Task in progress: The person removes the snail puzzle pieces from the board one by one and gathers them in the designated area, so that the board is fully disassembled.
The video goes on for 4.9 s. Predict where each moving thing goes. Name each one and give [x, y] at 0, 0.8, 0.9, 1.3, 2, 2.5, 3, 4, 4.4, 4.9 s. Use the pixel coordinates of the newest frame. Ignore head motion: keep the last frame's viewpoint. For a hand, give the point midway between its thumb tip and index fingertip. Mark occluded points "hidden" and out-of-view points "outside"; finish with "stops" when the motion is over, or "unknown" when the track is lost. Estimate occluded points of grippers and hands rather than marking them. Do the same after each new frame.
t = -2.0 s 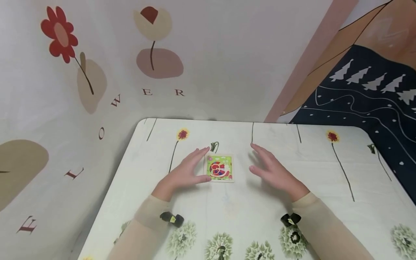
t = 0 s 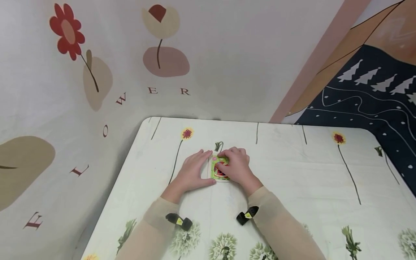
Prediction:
green corner puzzle piece with pink spot: [216, 159] [216, 159] [216, 159] [216, 159] [216, 158] [216, 157] [231, 157] [251, 158] stops
right hand: [211, 160] [211, 160] [211, 160] [211, 160] [210, 160] [212, 158] [223, 157] [246, 157] stops

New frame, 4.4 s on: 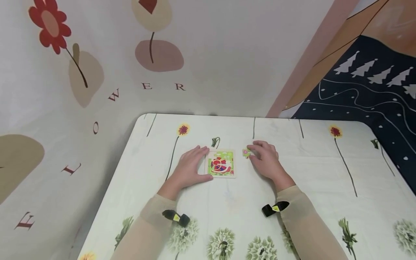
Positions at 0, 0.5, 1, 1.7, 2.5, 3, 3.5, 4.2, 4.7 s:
green edge puzzle piece: [221, 155] [221, 155] [221, 155] [221, 155] [221, 155] [221, 155] [222, 154] [241, 151] [259, 152]
right hand: [244, 151] [243, 152] [227, 152] [217, 157] [216, 157] [215, 155] [214, 156] [238, 151] [256, 151]

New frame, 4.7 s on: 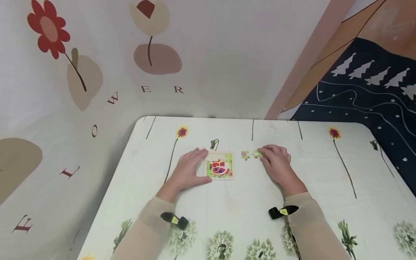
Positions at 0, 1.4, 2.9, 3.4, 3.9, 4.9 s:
green corner puzzle piece: [228, 157] [228, 157] [228, 158] [227, 158] [227, 157] [271, 154]
right hand: [254, 153] [222, 161] [220, 160] [220, 159] [221, 157] [266, 153]

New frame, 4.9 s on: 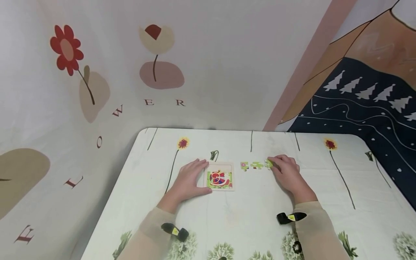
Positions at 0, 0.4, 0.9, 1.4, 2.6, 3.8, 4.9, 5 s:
red and green edge puzzle piece: [213, 176] [213, 176] [213, 176] [213, 176] [213, 176] [212, 178] [222, 176] [227, 175]
right hand: [265, 162] [265, 164] [265, 165] [248, 163] [205, 177] [202, 179] [215, 178] [218, 177]

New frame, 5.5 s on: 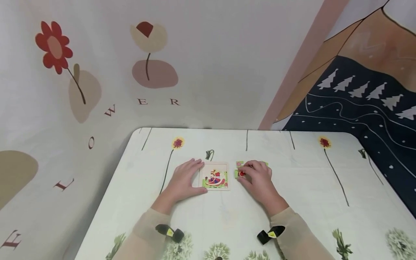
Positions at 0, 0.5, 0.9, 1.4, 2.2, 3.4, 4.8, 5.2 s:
right hand: [232, 175] [235, 177] [235, 177] [230, 173] [209, 175] stops

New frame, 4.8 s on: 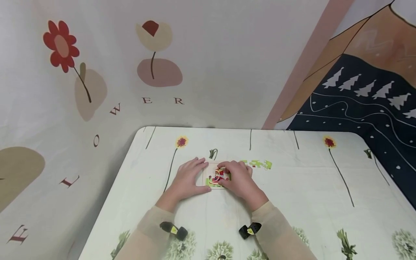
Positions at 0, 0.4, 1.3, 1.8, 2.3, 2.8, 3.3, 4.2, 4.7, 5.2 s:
red and purple center puzzle piece: [220, 173] [220, 175] [238, 173] [256, 173] stops
right hand: [212, 175] [213, 174] [232, 172] [253, 174] [255, 174] [250, 172] [234, 174] [217, 176] stops

